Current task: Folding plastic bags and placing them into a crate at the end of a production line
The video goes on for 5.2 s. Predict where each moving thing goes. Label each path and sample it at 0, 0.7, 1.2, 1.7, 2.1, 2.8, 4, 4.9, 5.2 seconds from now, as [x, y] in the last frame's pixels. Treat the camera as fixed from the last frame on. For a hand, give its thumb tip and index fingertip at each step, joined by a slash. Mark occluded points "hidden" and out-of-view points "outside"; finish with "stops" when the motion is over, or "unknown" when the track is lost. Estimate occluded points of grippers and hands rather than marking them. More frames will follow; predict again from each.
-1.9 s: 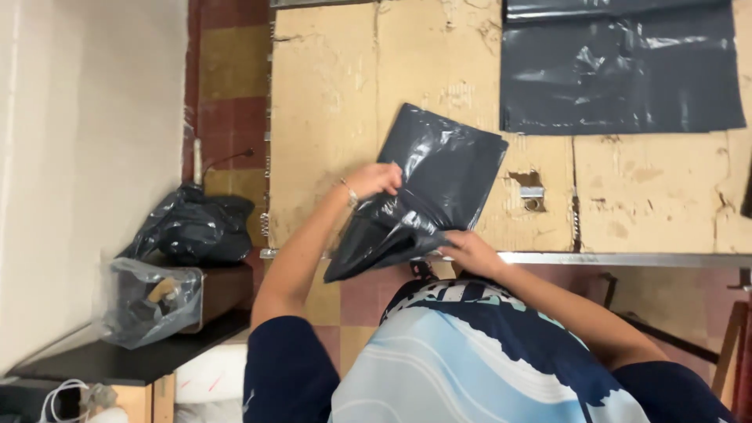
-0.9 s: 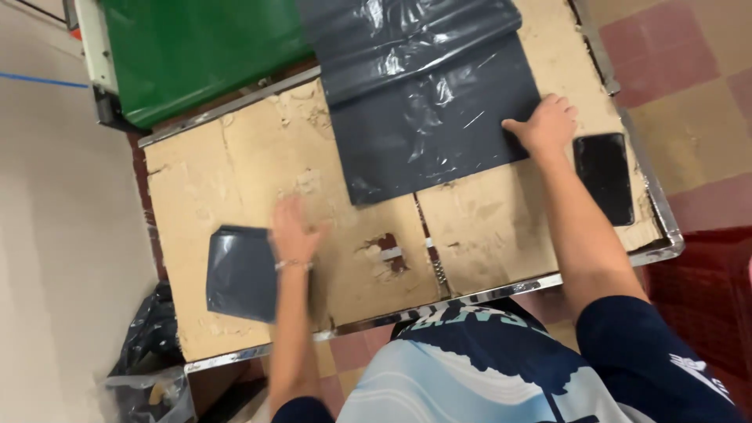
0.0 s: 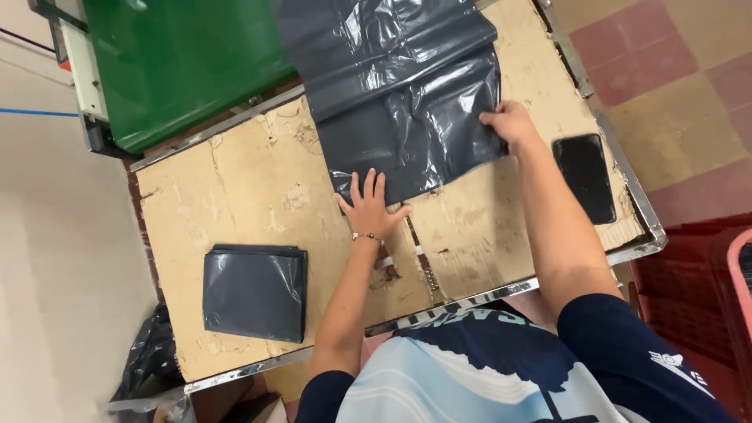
dark gray plastic bag: [399, 82] [424, 227] [400, 162] [406, 144] [402, 137] [422, 178] [410, 190] [459, 196] [478, 203]
left hand: [409, 209]/[383, 175] [338, 422]/[352, 422] [203, 122]/[258, 121] [316, 142]/[306, 145] [427, 150]/[409, 121] [302, 144]/[345, 143] [371, 255]/[367, 247] [396, 190]/[384, 195] [428, 196]/[418, 187]
right hand: [475, 120]/[490, 118] [706, 330]/[678, 289] [520, 72]/[546, 46] [447, 46]/[459, 38] [437, 53]/[461, 37] [476, 148]/[480, 139] [410, 222]/[404, 188] [496, 229]/[489, 231] [496, 237]/[499, 234]

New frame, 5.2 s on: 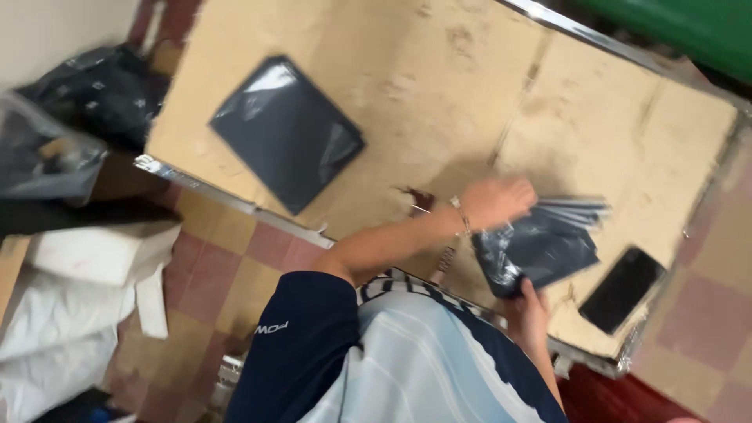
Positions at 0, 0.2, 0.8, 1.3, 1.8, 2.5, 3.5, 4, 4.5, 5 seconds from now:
dark gray plastic bag: [538, 244] [549, 263] [324, 127] [319, 125] [305, 138] [543, 414] outside outside hidden hidden
left hand: [530, 212]/[528, 196] [477, 249]/[460, 233] [241, 88]/[234, 88] [273, 124]/[249, 81] [290, 90]/[279, 67] [483, 378]/[498, 362] [526, 357]/[533, 351] [476, 320]/[475, 308] [332, 243]/[337, 237] [264, 169]/[263, 168]
right hand: [527, 281]/[526, 279] [517, 265]/[530, 248] [326, 147]/[330, 143] [260, 193]/[257, 150] [267, 175]/[287, 134] outside outside outside [466, 242]/[490, 232] [454, 215]/[482, 209]

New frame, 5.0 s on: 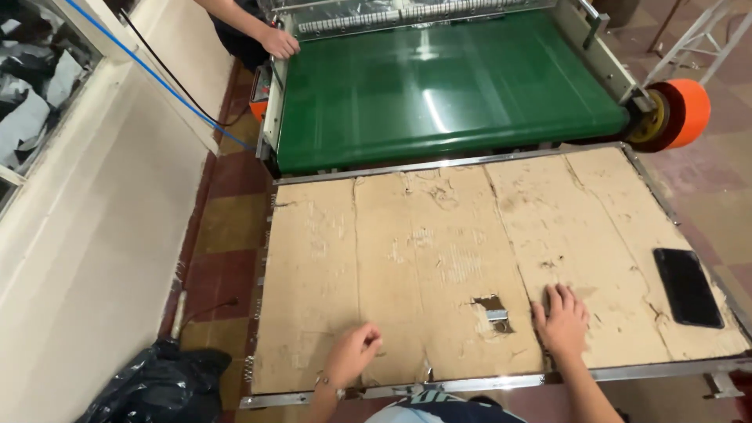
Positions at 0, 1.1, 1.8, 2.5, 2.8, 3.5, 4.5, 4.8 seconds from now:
dark gray plastic bag: hidden [360, 62] [362, 148] [362, 251] [369, 243] [365, 241] [370, 238] [375, 271]
left hand: [379, 341]/[376, 342] [377, 184]/[374, 187] [340, 245]/[343, 246] [313, 233]/[309, 220] [312, 306]/[297, 321] [338, 288]/[318, 278] [304, 231]/[337, 235] [295, 260]/[291, 253]
right hand: [534, 303]/[549, 286] [512, 163]/[501, 170] [479, 293]/[473, 287] [466, 281]/[466, 267] [433, 244]/[441, 244] [440, 237]/[452, 231] [404, 186]/[406, 176] [454, 270]/[449, 265]

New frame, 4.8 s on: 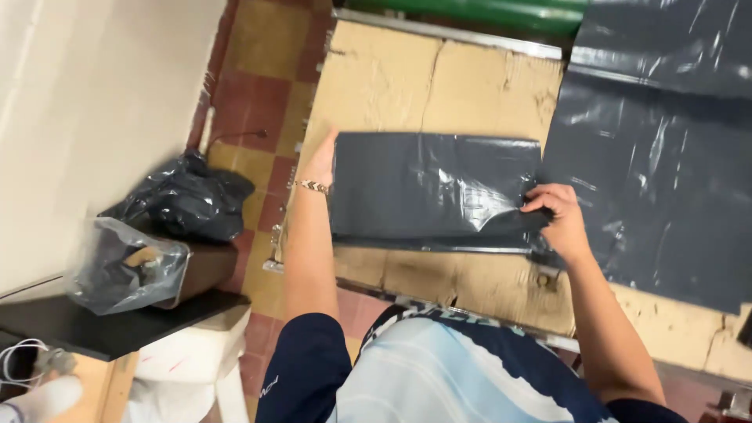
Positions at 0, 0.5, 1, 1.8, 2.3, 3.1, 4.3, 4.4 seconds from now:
dark gray plastic bag: [435, 192] [434, 198] [440, 231] [425, 225] [413, 221] stops
dark gray plastic bag: [658, 135] [658, 135] [658, 135] [658, 135] [684, 132] [684, 127] [619, 169] [610, 174]
left hand: [340, 136]/[336, 125] [380, 232]/[372, 207] [422, 285]/[416, 277] [412, 214]/[400, 193] [582, 291]/[576, 248] [581, 259]/[588, 242] [585, 71]/[558, 73] [571, 111]/[553, 95]
right hand: [525, 216]/[524, 210] [516, 257]/[509, 231] [418, 302]/[411, 287] [654, 254]/[672, 249] [699, 261]/outside outside outside [751, 117]/outside

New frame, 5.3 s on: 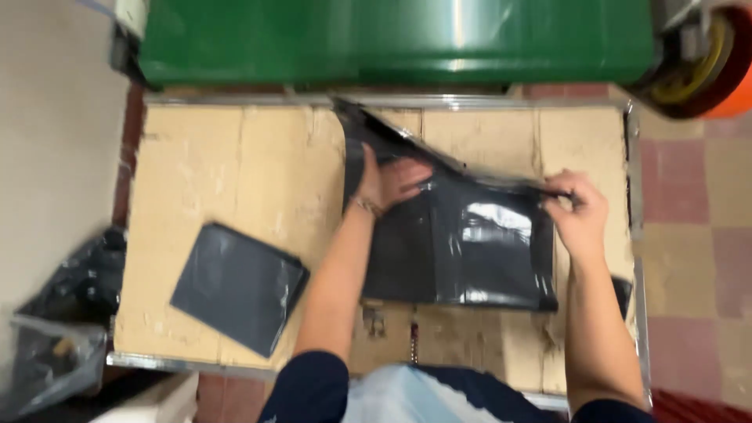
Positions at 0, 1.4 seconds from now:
dark gray plastic bag: [452, 229] [473, 281]
left hand: [363, 143]/[417, 159] [417, 236]/[436, 252]
right hand: [542, 198]/[548, 187] [502, 324]/[491, 310]

